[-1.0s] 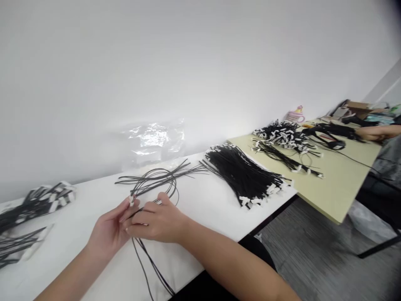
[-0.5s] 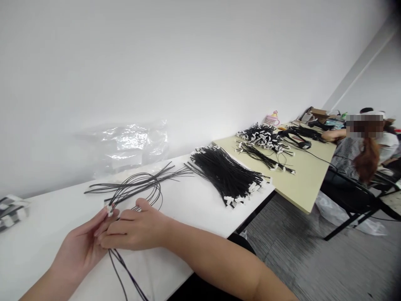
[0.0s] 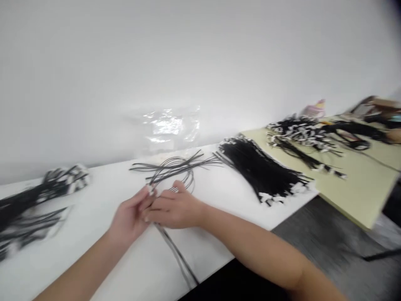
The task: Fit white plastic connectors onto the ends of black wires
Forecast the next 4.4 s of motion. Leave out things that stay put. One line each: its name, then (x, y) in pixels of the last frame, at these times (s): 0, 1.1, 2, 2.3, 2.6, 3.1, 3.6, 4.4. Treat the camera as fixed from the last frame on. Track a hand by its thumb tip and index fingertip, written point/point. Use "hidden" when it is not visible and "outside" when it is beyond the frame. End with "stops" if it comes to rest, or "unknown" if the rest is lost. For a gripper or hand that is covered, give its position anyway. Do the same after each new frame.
black wire harness with white connectors: (166, 181) (165, 198) (168, 202) (166, 204) (166, 205) stops
left hand: (151, 192)/(152, 190) (143, 198)/(144, 192) (147, 198)/(147, 191) (147, 197)/(148, 191) (147, 197)/(148, 192) (148, 197)/(150, 194) (154, 199)/(155, 196) (153, 197)/(153, 196)
right hand: (158, 213)/(149, 216) (160, 219)/(154, 225) (198, 164)/(197, 164) (170, 197)/(172, 197) (172, 196)/(173, 197) (173, 199)/(170, 200) (172, 203)/(167, 207) (173, 199)/(165, 202)

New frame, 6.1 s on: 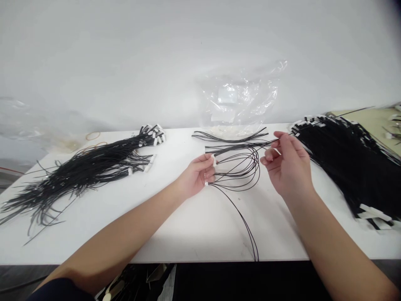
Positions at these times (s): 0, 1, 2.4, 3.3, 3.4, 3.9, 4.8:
right hand: (284, 136)/(276, 135) (244, 170)/(251, 173) (244, 168)/(242, 170) (232, 173)/(230, 175) (232, 173)/(230, 176) (233, 172)/(230, 176) (234, 170)/(232, 171)

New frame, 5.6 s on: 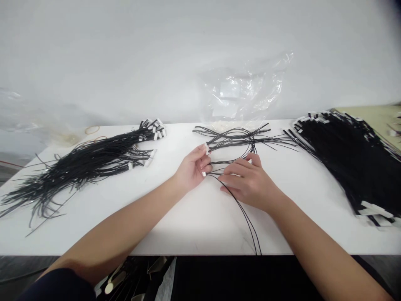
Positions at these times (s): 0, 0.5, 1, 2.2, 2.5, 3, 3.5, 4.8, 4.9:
black wire harness with white connectors: (229, 161) (229, 162) (232, 165) (231, 166) (232, 166) (232, 167) (232, 167) (230, 174) (230, 173)
left hand: (208, 148)/(206, 150) (210, 149)/(208, 151) (213, 152)/(211, 151) (213, 153)/(212, 149) (214, 153)/(212, 148) (214, 152)/(213, 150) (214, 152)/(213, 151) (221, 159)/(219, 156) (222, 160)/(219, 156)
right hand: (227, 181)/(226, 183) (226, 180)/(220, 179) (261, 147)/(254, 146) (242, 162)/(241, 162) (242, 162)/(241, 162) (242, 161)/(241, 161) (242, 163)/(238, 163) (235, 171)/(231, 174) (235, 172)/(232, 174)

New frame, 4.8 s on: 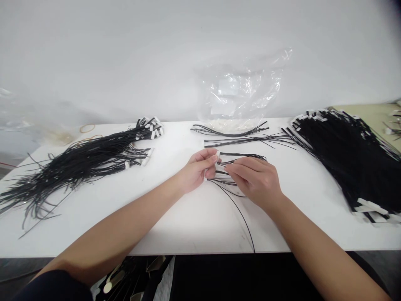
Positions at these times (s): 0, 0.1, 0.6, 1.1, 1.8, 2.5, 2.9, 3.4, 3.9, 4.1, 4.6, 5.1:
black wire harness with white connectors: (229, 172) (229, 172) (227, 168) (229, 157) (232, 160) (232, 160) (231, 160) (231, 160) (228, 162) (228, 162) (229, 162) (233, 161)
left hand: (220, 158)/(217, 155) (220, 158)/(218, 155) (215, 153)/(214, 152) (207, 145)/(203, 148) (210, 148)/(208, 148) (211, 151)/(209, 147) (210, 150)/(208, 144) (210, 150)/(209, 145) (214, 154)/(212, 149) (215, 156)/(214, 151) (217, 158)/(215, 153) (216, 157)/(216, 154)
right hand: (234, 170)/(229, 172) (233, 170)/(230, 173) (235, 167)/(229, 165) (228, 175)/(222, 177) (279, 137)/(272, 137) (246, 159)/(253, 164) (245, 164)/(255, 170) (244, 163)/(250, 167) (238, 166)/(230, 165) (235, 167)/(229, 169) (234, 167)/(230, 172) (229, 167)/(227, 174)

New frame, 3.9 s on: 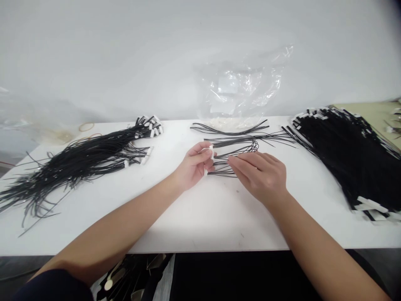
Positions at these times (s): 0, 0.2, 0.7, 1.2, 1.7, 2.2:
black wire harness with white connectors: (227, 161) (227, 160) (229, 161) (232, 160) (235, 167) (258, 165)
right hand: (237, 164)/(229, 163) (235, 166)/(228, 168) (234, 166)/(229, 170) (229, 165)/(226, 173) (248, 152)/(243, 148) (361, 121)/(317, 131)

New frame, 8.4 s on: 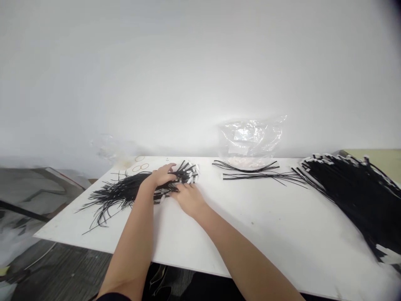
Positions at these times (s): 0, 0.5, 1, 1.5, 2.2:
left hand: (174, 178)/(177, 166) (173, 191)/(177, 172) (164, 182)/(174, 173) (161, 176)/(172, 173) (147, 160)/(153, 156)
right hand: (177, 197)/(171, 197) (186, 189)/(180, 188) (190, 186)/(186, 178) (189, 185)/(188, 176) (189, 185)/(187, 179)

